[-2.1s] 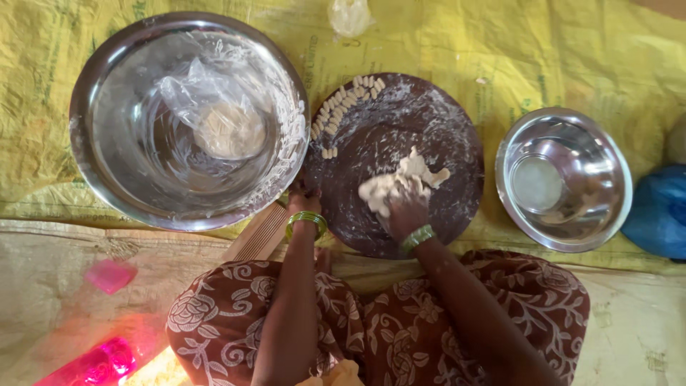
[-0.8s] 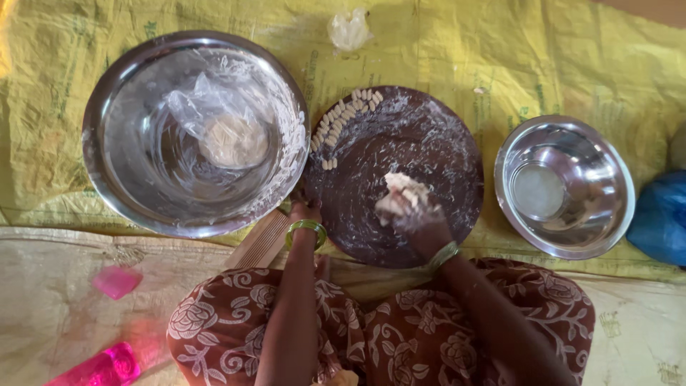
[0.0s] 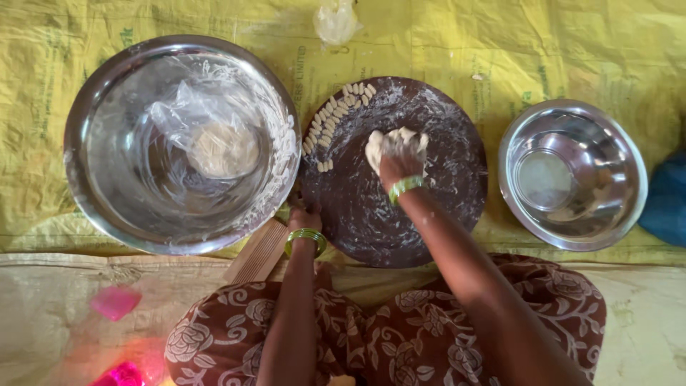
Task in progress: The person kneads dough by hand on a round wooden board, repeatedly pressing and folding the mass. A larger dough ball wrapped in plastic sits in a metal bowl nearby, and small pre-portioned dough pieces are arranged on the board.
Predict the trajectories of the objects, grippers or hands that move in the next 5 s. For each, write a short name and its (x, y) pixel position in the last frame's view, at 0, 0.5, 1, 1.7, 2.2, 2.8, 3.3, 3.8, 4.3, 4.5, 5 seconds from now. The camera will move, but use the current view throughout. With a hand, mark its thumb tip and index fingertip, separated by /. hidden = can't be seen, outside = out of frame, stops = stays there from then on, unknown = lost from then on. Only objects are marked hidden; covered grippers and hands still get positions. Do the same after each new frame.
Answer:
lump of kneaded dough: (396, 151) (409, 194) (409, 181) (409, 181) (391, 158) (390, 242) (427, 189) (422, 188) (393, 126) (405, 99) (365, 196)
left hand: (318, 202)/(292, 188) (318, 201)/(301, 190) (318, 201)/(295, 188) (322, 203)/(313, 201) (322, 202)/(303, 209) (319, 201)/(298, 192) (321, 204)/(299, 190) (322, 195)/(310, 190) (318, 200)/(292, 178) (317, 204)/(306, 205) (319, 199)/(308, 200)
right hand: (387, 158)/(387, 136) (397, 254)/(393, 216) (468, 185)/(456, 170) (466, 207)/(466, 196) (379, 162)/(393, 130) (368, 239)/(375, 233) (432, 189)/(427, 179) (409, 222)/(449, 186) (375, 134)/(395, 105) (392, 81)/(408, 70) (351, 214)/(357, 199)

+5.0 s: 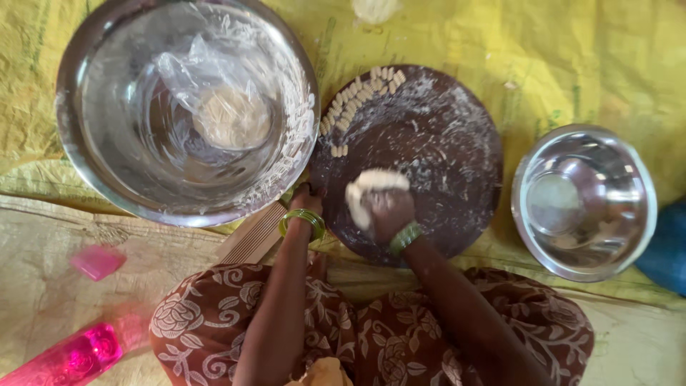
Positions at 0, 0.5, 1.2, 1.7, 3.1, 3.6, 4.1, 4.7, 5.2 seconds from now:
lump of kneaded dough: (374, 193) (429, 176) (425, 146) (468, 145) (421, 224) (407, 210) (385, 166) (429, 237) (429, 205)
right hand: (357, 209)/(365, 195) (414, 219)/(435, 163) (393, 176)/(397, 138) (464, 137)/(482, 125) (418, 232)/(434, 223) (376, 232)/(395, 204) (366, 141)/(378, 149) (417, 259)/(421, 259) (448, 210)/(471, 201)

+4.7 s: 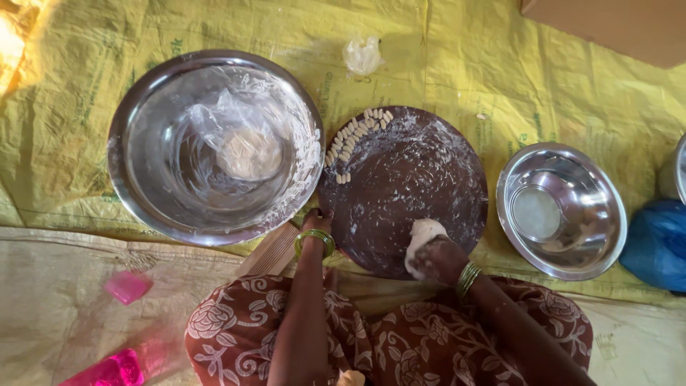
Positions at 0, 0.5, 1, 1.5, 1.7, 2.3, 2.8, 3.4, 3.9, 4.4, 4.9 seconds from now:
lump of kneaded dough: (426, 244) (422, 218) (408, 178) (464, 223) (425, 230) (432, 194) (453, 209) (433, 149) (371, 222) (462, 200) (428, 187)
left hand: (331, 213)/(325, 215) (331, 213)/(321, 216) (328, 215)/(318, 215) (333, 212)/(326, 215) (332, 211)/(325, 214) (330, 211)/(321, 214) (332, 208)/(315, 195) stops
right hand: (417, 266)/(421, 267) (439, 219)/(459, 212) (389, 168)/(406, 163) (466, 211)/(475, 218) (422, 227)/(433, 235) (436, 191)/(442, 197) (431, 216)/(481, 217) (421, 138)/(441, 143) (368, 245)/(365, 232) (443, 199)/(474, 171) (372, 191)/(400, 161)

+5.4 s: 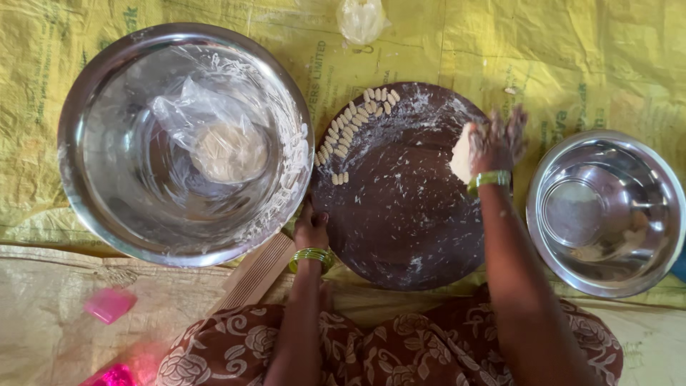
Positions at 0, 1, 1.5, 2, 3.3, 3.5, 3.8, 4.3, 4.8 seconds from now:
lump of kneaded dough: (469, 153) (413, 250) (384, 260) (360, 194) (404, 195) (418, 214) (458, 225) (425, 193) (442, 194)
right hand: (466, 124)/(475, 130) (435, 243)/(434, 236) (374, 265)/(382, 234) (338, 181)/(353, 169) (373, 249)/(392, 203) (423, 227)/(423, 220) (482, 235)/(488, 231) (399, 193)/(395, 185) (444, 178)/(454, 180)

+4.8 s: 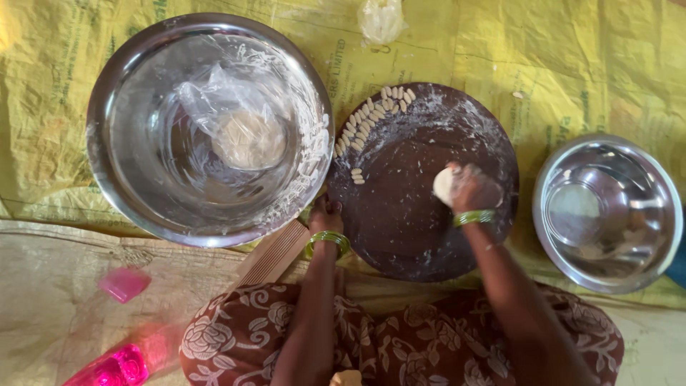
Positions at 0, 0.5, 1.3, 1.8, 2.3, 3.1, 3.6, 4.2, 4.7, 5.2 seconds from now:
lump of kneaded dough: (456, 187) (417, 235) (465, 209) (453, 142) (465, 162) (425, 219) (424, 191) (413, 176) (433, 261) (435, 194)
left hand: (338, 202)/(326, 192) (336, 197)/(325, 189) (335, 198)/(326, 190) (336, 209)/(329, 197) (342, 205)/(331, 197) (342, 199)/(330, 192) (338, 203)/(330, 197) (342, 204)/(337, 197) (337, 201)/(328, 199) (363, 227)/(350, 225)
right hand: (459, 171)/(469, 174) (386, 257)/(401, 219) (492, 216)/(509, 217) (440, 147)/(448, 126) (450, 152)/(455, 150) (462, 182)/(428, 185) (392, 200)/(422, 171) (385, 175)/(393, 159) (426, 282)/(428, 273) (451, 203)/(459, 200)

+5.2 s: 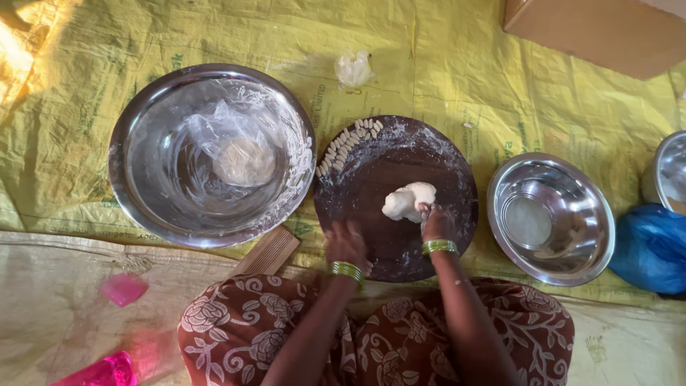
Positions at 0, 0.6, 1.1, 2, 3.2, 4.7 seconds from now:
lump of kneaded dough: (409, 202) (424, 212) (417, 186) (421, 213) (436, 165) (418, 199)
left hand: (351, 228)/(340, 230) (332, 199)/(334, 179) (344, 212)/(323, 213) (339, 214)/(325, 213) (354, 215)/(329, 209) (350, 216)/(320, 198)
right hand: (424, 210)/(432, 210) (438, 237)/(465, 225) (398, 182)/(387, 172) (424, 249)/(419, 242) (430, 147)/(444, 146) (388, 206)/(420, 180)

